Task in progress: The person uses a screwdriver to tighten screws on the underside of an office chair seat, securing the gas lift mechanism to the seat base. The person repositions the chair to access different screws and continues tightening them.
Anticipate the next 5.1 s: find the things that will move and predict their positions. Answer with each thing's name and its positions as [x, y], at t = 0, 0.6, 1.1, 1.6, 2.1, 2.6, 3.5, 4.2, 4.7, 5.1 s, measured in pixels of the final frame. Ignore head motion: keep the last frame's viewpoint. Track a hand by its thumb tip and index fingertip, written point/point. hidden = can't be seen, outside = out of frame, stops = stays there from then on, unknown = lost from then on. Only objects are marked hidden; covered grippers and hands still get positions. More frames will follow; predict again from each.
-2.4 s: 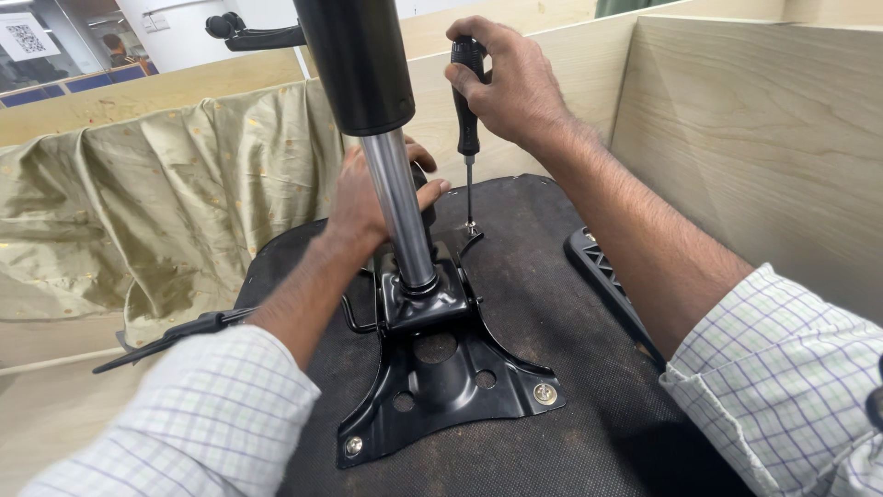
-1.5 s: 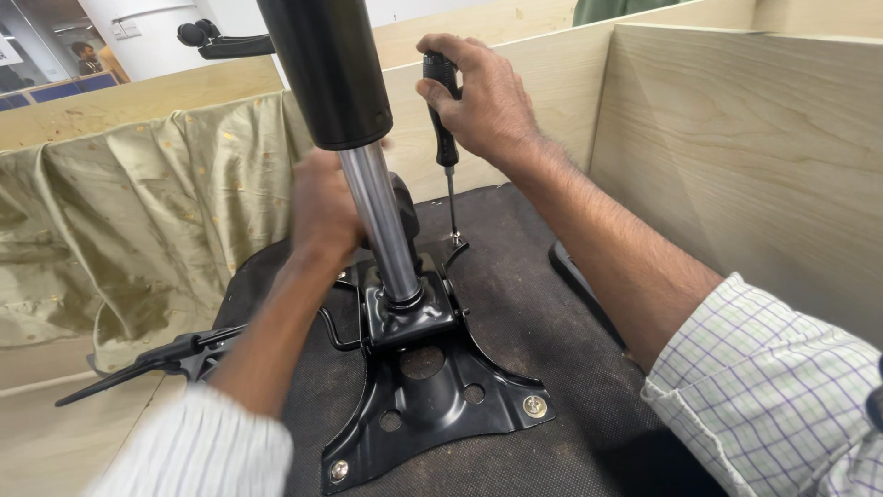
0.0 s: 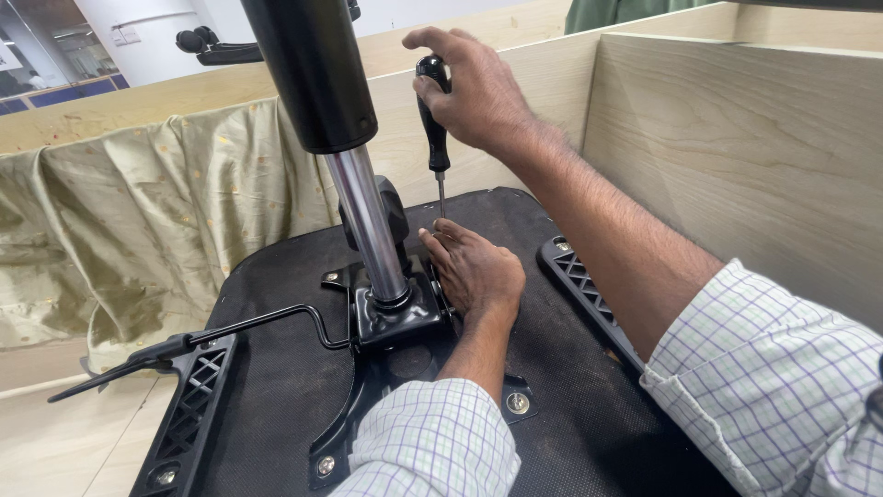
right hand: [420, 81]/[414, 45] [414, 92]/[421, 64] [408, 83]/[413, 53] [414, 65]/[408, 39] [425, 76]/[417, 58] [418, 69]/[432, 56] [426, 80]/[432, 64] [412, 67]/[403, 46] [422, 63]/[416, 49] [416, 74]/[413, 61]

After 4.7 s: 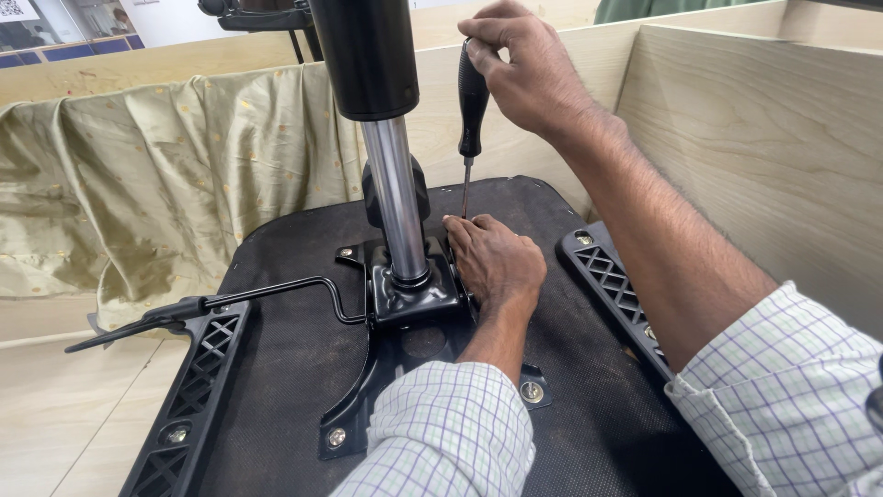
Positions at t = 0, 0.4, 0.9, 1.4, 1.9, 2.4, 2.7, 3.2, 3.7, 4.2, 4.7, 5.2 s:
right hand: [467, 40]/[461, 24] [460, 51]/[457, 37] [459, 58]/[471, 49] [465, 59]/[462, 39] [450, 67]/[471, 63] [449, 57]/[461, 52] [471, 58]/[471, 70] [469, 61]/[474, 77] [459, 60]/[467, 64] [440, 73]/[461, 68] [450, 66]/[473, 62] [455, 61]/[461, 52]

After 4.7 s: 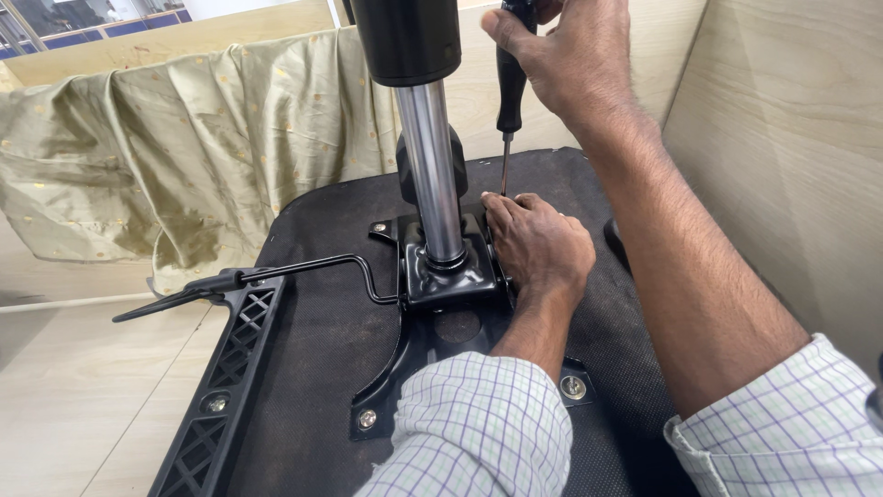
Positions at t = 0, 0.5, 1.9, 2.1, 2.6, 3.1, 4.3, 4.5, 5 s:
right hand: [494, 19]/[520, 13] [500, 12]/[507, 1] [494, 22]/[514, 6] [501, 4]/[511, 18] [493, 30]/[512, 7] [490, 13]/[505, 1] outside/[507, 13] [492, 14]/[510, 8] [501, 10]/[510, 5]

